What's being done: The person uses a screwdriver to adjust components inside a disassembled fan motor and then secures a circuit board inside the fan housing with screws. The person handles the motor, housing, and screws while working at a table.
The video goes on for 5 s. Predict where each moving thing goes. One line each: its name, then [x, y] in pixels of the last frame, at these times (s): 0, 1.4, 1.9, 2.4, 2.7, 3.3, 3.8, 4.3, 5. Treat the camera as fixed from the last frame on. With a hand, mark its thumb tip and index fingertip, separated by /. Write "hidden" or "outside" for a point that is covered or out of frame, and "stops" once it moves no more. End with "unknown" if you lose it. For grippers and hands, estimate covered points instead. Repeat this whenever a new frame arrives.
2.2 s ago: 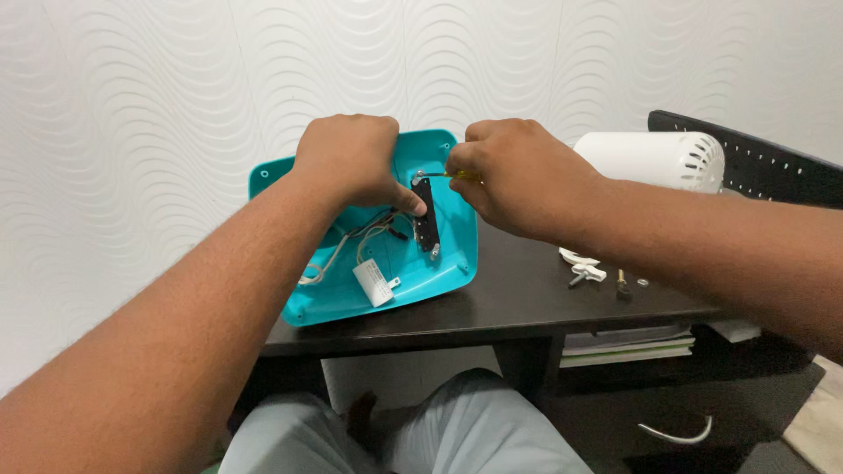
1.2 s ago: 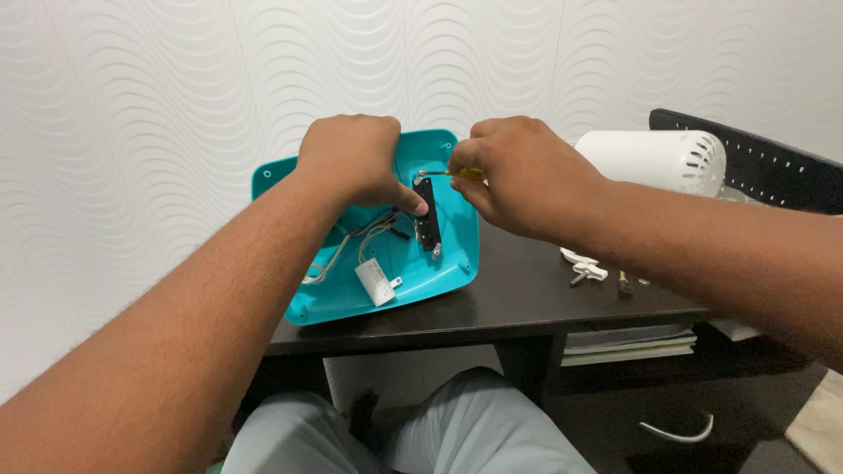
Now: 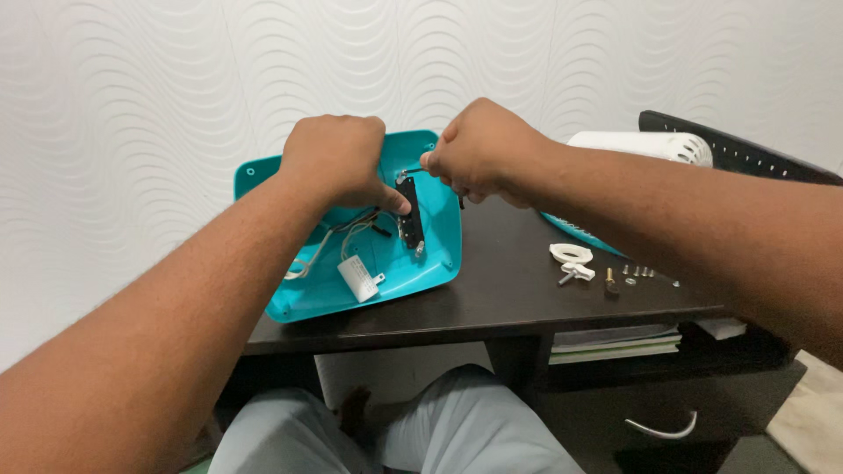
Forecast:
teal plastic fan base housing: [353, 225] [345, 216] [347, 215] [347, 212] [351, 215] [346, 210] [348, 203] [359, 204] [361, 203]
yellow-handled screwdriver: [443, 167] [467, 223] [477, 252] [478, 264] stops
left hand: [400, 225]/[359, 166] [394, 212]/[374, 110] [404, 253]/[400, 243] [402, 251]/[398, 227] [389, 246]/[388, 236] [381, 241]/[337, 207] [399, 244]/[338, 239] [417, 252]/[353, 273] [419, 240]/[349, 246]
right hand: [417, 162]/[439, 182] [460, 226]/[463, 229] [471, 260]/[470, 247] [468, 268]/[468, 259] [468, 266]/[466, 256] [468, 266]/[464, 253] [463, 262]/[459, 252] [463, 258]/[465, 244] [467, 256]/[468, 248]

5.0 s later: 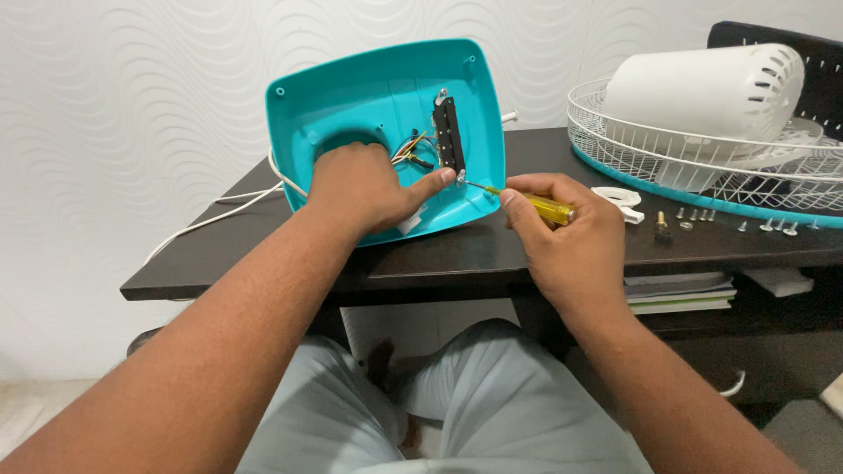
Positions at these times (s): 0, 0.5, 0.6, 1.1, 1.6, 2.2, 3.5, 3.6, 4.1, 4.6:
yellow-handled screwdriver: [518, 199] [516, 200] [514, 201] [516, 186] [516, 189] [521, 188] [511, 186] [509, 186] [515, 181] [512, 179]
left hand: [452, 182]/[376, 192] [455, 186]/[379, 191] [454, 186]/[377, 194] [449, 190]/[375, 189] [447, 198]/[375, 183] [445, 200]/[374, 181] [440, 202]/[378, 181] stops
right hand: [507, 196]/[507, 188] [502, 197]/[509, 190] [497, 193]/[522, 197] [511, 191]/[528, 169] [500, 178]/[520, 183] [502, 182]/[528, 171] [493, 183]/[517, 185] [490, 195]/[518, 155] [503, 180]/[511, 210] [489, 185]/[504, 174]

